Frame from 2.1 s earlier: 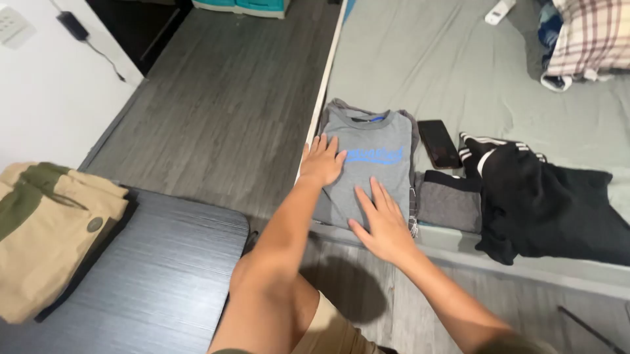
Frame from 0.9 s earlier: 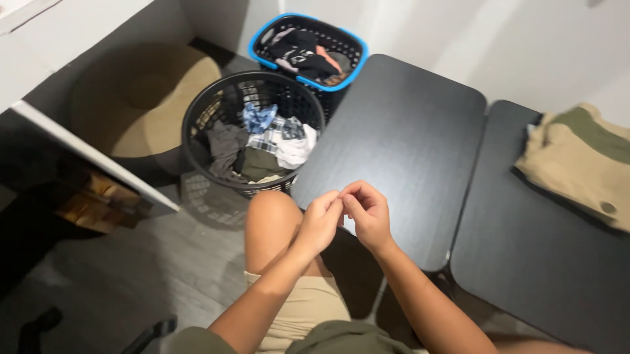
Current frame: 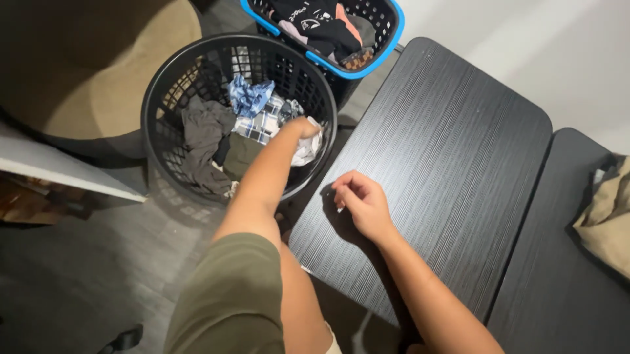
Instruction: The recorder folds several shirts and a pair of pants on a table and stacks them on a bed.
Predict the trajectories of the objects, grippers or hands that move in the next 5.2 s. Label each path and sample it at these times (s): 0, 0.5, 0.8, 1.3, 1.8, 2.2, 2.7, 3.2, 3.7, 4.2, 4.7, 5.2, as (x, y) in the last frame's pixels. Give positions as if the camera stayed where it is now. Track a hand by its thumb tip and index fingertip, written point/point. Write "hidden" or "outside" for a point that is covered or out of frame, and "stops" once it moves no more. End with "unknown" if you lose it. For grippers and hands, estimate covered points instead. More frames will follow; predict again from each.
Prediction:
white shirt with small black logo: (308, 146) (308, 102) (374, 127) (501, 293) (507, 297) (467, 284) (513, 302) outside (474, 260) (478, 247) (480, 248) (482, 253)
left hand: (319, 129)/(309, 128) (297, 67)/(306, 66) (400, 64)/(419, 66) (512, 235)/(528, 217) (521, 297)/(504, 264) (477, 290)/(464, 280) (448, 262)/(466, 248) (540, 237)/(540, 234) (402, 173)/(398, 163) (394, 153)/(386, 147) (418, 216)/(420, 177) (440, 194)/(445, 157)
right hand: (339, 187)/(335, 189) (337, 180)/(331, 180) (385, 165)/(432, 122) (616, 288)/(629, 290) (599, 314)/(616, 305) (523, 321)/(537, 320) outside outside outside outside (535, 298)/(566, 273) outside

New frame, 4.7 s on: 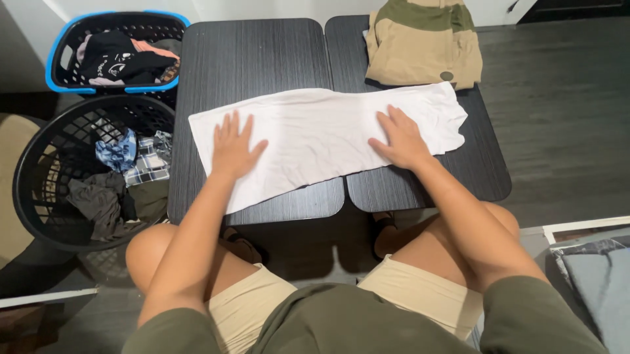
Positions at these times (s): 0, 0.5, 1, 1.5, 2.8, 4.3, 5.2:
white shirt with small black logo: (320, 136) (329, 139) (336, 138) (347, 143) (338, 148) (317, 146) (305, 145)
left hand: (266, 142)/(250, 115) (269, 117)/(254, 90) (315, 118)/(308, 89) (337, 121)/(332, 90) (373, 139)/(368, 110) (263, 122)/(282, 130) (231, 134)/(225, 122)
right hand: (372, 143)/(378, 114) (439, 114)/(475, 100) (448, 120)/(448, 118) (462, 147)/(467, 159) (480, 126)/(475, 115) (275, 166)/(275, 148) (361, 134)/(369, 136)

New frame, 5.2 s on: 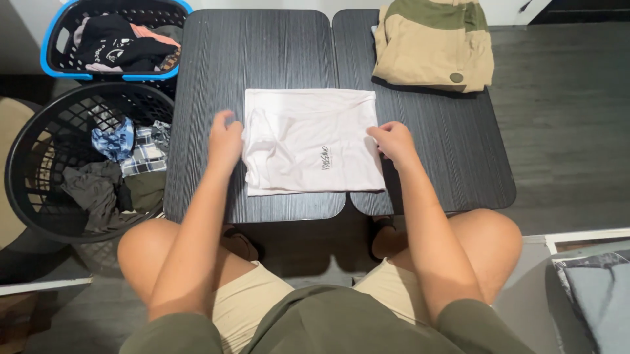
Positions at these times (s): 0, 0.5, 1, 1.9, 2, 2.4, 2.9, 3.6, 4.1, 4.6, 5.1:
white shirt with small black logo: (313, 141) (315, 145) (315, 155) (320, 154) (322, 153) (323, 156) (322, 154) (556, 229) outside outside outside
left hand: (238, 126)/(232, 114) (295, 161)/(291, 134) (248, 169)/(234, 179) (272, 110)/(256, 104) (271, 117)/(252, 114) (284, 137)/(280, 132) (283, 125)/(291, 118) (551, 187)/(563, 185) outside outside (610, 304)/(599, 278)
right hand: (370, 130)/(377, 133) (373, 146)/(370, 145) (377, 137)/(395, 117) (372, 157)/(380, 161) (371, 143)/(377, 147) (339, 130)/(343, 125) (338, 128)/(332, 119) (612, 292)/(623, 253) outside outside outside

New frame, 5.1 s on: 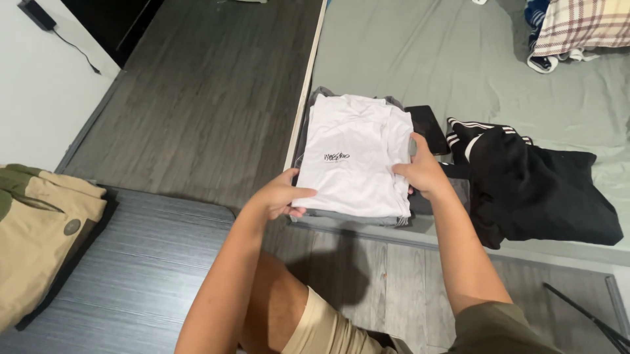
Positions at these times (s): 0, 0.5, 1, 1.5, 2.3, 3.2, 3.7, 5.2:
left hand: (313, 192)/(301, 175) (351, 173)/(339, 142) (356, 192)/(342, 160) (353, 194)/(339, 162) outside outside outside unknown
right hand: (393, 170)/(411, 136) (344, 152)/(338, 123) (329, 120)/(328, 99) (311, 120)/(316, 97) outside outside outside outside

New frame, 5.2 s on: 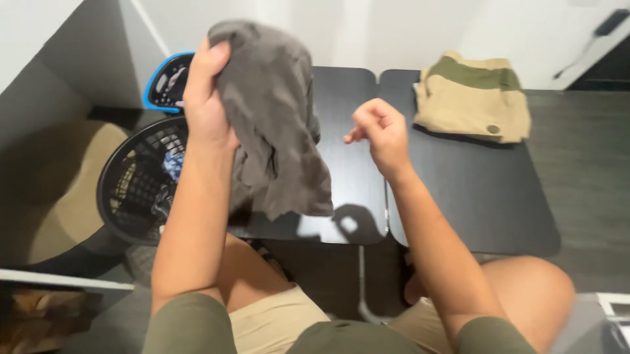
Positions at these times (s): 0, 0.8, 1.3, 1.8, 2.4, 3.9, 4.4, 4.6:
dark gray "Let It Be" T-shirt: (274, 123) (388, 178) (388, 173) (396, 162) (384, 193) (411, 180) (433, 162) (441, 178)
left hand: (218, 50)/(241, 32) (373, 111)/(378, 109) (354, 146)/(350, 133) (275, 93)/(276, 95) (375, 183)/(373, 168) (433, 110)/(422, 100) (395, 107)/(393, 104) (437, 116)/(446, 111)
right hand: (358, 113)/(353, 119) (428, 150)/(432, 146) (422, 147)/(425, 142) (573, 150)/(579, 145) (409, 190)/(414, 157) (431, 145)/(454, 84) (520, 100)/(541, 78) (516, 109)/(563, 74)

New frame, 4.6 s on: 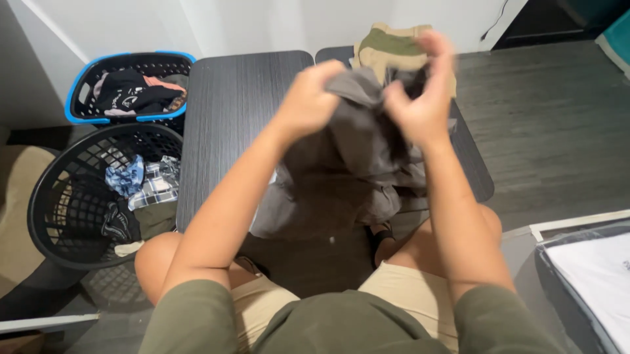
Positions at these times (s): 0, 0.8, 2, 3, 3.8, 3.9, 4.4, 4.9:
dark gray "Let It Be" T-shirt: (346, 152) (362, 111) (336, 132) (362, 166) (330, 177) (325, 173) (314, 148) (316, 127)
left hand: (339, 90)/(348, 83) (247, 62)/(249, 49) (293, 88)/(301, 74) (334, 151)/(330, 137) (219, 166)/(218, 157) (208, 157)/(209, 140) (214, 76)/(221, 71) (201, 44)/(192, 35)
right hand: (410, 72)/(439, 30) (518, 51)/(513, 47) (389, 98)/(410, 84) (339, 133)/(335, 129) (475, 181)/(465, 166) (483, 113)/(484, 106) (402, 74)/(409, 74) (383, 102)/(394, 98)

